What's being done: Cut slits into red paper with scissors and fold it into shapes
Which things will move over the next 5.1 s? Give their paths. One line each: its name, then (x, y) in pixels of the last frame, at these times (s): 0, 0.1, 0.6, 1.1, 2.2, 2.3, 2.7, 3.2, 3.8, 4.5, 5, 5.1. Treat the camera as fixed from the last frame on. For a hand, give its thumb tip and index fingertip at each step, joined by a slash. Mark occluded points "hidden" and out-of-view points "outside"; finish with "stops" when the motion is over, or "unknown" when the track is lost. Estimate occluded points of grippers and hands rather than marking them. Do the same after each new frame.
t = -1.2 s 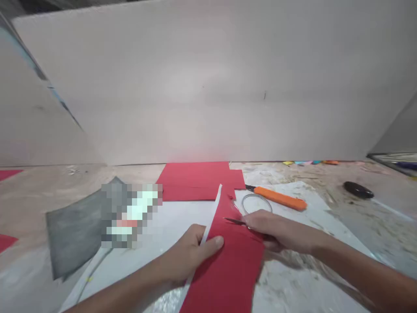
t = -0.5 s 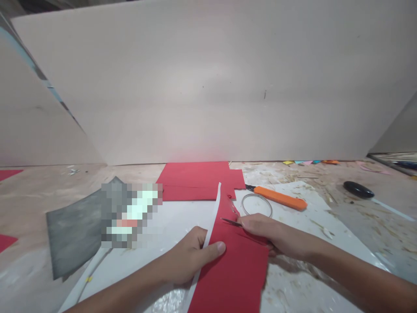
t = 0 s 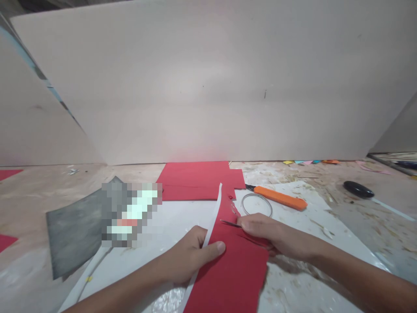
red paper strip with white edge: (231, 263) (231, 263) (223, 259) (217, 251) (233, 262) (233, 262) (233, 263) (229, 262) (215, 237) (215, 240) stops
small thread snip scissors: (235, 225) (235, 225) (247, 230) (259, 217) (234, 229) (233, 229) (234, 230) (236, 224) (255, 211) (246, 215) stops
left hand: (228, 248)/(234, 264) (228, 249)/(233, 262) (227, 246)/(234, 252) (218, 223)/(222, 238) (233, 246)/(240, 249) (233, 246)/(240, 250) (235, 250)/(241, 249) (232, 250)/(236, 247) (212, 215)/(213, 229) (213, 218)/(216, 229) stops
right hand: (240, 225)/(257, 242) (239, 224)/(256, 241) (250, 229)/(269, 239) (260, 215)/(262, 232) (237, 227)/(252, 246) (236, 227)/(249, 246) (236, 230)/(253, 247) (240, 223)/(255, 239) (256, 205)/(258, 225) (246, 213)/(257, 228) stops

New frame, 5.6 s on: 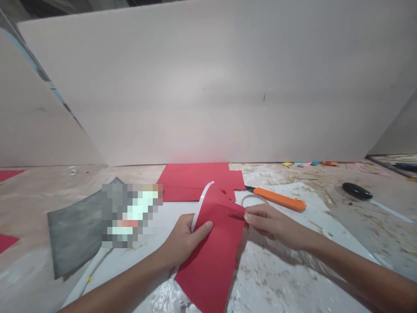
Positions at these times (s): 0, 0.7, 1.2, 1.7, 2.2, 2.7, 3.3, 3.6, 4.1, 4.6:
red paper strip with white edge: (217, 245) (219, 250) (221, 255) (223, 256) (222, 256) (214, 235) (215, 240) (215, 242) stops
small thread snip scissors: (241, 217) (239, 220) (236, 221) (235, 221) (235, 223) (251, 209) (241, 217) stops
left hand: (215, 222)/(217, 235) (220, 230)/(222, 238) (223, 235)/(222, 245) (222, 232)/(223, 249) (224, 234)/(227, 244) (212, 214)/(214, 223) (213, 216)/(215, 229) (214, 215)/(215, 232) stops
right hand: (242, 217)/(258, 231) (239, 219)/(260, 233) (237, 221)/(253, 238) (236, 222)/(249, 240) (236, 222)/(249, 239) (252, 206)/(255, 222) (244, 217)/(251, 234) stops

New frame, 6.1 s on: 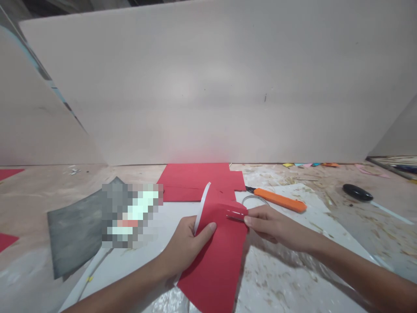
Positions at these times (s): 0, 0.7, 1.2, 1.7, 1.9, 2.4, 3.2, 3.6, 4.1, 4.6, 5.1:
red paper strip with white edge: (219, 250) (226, 254) (227, 257) (227, 258) (227, 258) (221, 253) (222, 256) (226, 260) stops
small thread snip scissors: (240, 219) (237, 223) (236, 226) (235, 226) (235, 226) (265, 194) (249, 219) (243, 221) (242, 223) stops
left hand: (219, 222)/(218, 238) (228, 233)/(232, 241) (230, 235)/(234, 248) (229, 234)/(236, 246) (230, 236)/(235, 249) (221, 224)/(221, 243) (227, 235)/(229, 247) (229, 238)/(232, 249) (229, 235)/(236, 248) (231, 238)/(236, 247) (232, 243)/(235, 254)
right hand: (241, 220)/(259, 236) (239, 224)/(257, 241) (238, 226)/(252, 246) (238, 226)/(245, 247) (238, 227)/(244, 248) (270, 191)/(269, 209) (252, 218)/(262, 238) (244, 218)/(265, 233) (242, 221)/(265, 240) (242, 218)/(260, 240) (240, 223)/(263, 244)

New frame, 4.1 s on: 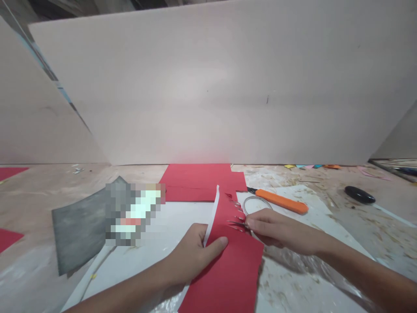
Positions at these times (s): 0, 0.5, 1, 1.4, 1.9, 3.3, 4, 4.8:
red paper strip with white edge: (228, 261) (228, 261) (229, 262) (231, 263) (233, 264) (212, 252) (214, 251) (218, 247)
small thread snip scissors: (244, 224) (244, 223) (243, 225) (239, 226) (238, 227) (249, 217) (243, 212) (256, 199)
left hand: (231, 236)/(238, 249) (233, 239)/(238, 248) (234, 244)/(237, 255) (236, 247)/(240, 252) (235, 241)/(243, 254) (219, 229)/(222, 231) (216, 216)/(216, 230) (216, 215)/(215, 228)
right hand: (245, 223)/(267, 241) (244, 220)/(262, 242) (243, 225)/(265, 245) (239, 226)/(261, 244) (239, 228)/(252, 244) (250, 213)/(256, 234) (245, 207)/(255, 230) (242, 209)/(258, 212)

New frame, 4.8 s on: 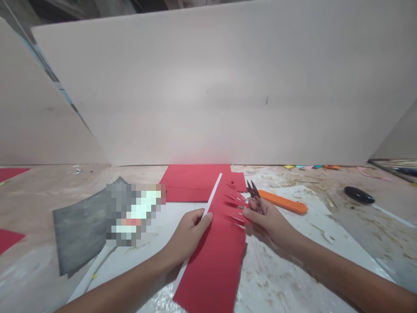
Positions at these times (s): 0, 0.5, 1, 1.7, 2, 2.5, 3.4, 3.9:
red paper strip with white edge: (218, 246) (224, 240) (228, 229) (232, 245) (234, 246) (228, 248) (247, 234) (239, 233)
small thread snip scissors: (256, 198) (251, 204) (254, 205) (257, 208) (263, 204) (262, 202) (270, 212) (261, 211)
left hand: (216, 214)/(215, 228) (222, 214)/(223, 217) (220, 211)/(222, 219) (216, 218)/(207, 234) (227, 229)/(229, 220) (218, 223)/(223, 212) (200, 196)/(197, 199) (205, 198)/(201, 211)
right hand: (242, 209)/(258, 212) (234, 216)/(249, 216) unknown

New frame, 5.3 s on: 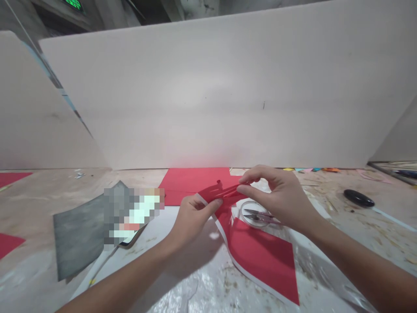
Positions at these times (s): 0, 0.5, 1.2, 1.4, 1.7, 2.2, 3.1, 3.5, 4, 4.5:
red paper strip with white edge: (246, 241) (245, 242) (241, 246) (238, 247) (237, 248) (238, 251) (239, 233) (264, 227) (269, 226) (269, 226)
left hand: (222, 199)/(224, 211) (219, 202)/(221, 213) (210, 202)/(217, 197) (210, 203)/(219, 202) (207, 204)/(221, 206) (205, 203)/(211, 205) (167, 179)/(164, 180) (213, 216)/(214, 218) (217, 218)/(217, 218) (213, 225)/(223, 222)
right hand: (239, 186)/(239, 187) (237, 188)/(232, 188) (226, 200)/(214, 202) (220, 207)/(206, 207) (217, 213)/(202, 205) (214, 234)/(222, 179) (250, 225)/(234, 205) (253, 200)/(246, 186) (216, 222)/(215, 230) (219, 228)/(223, 237)

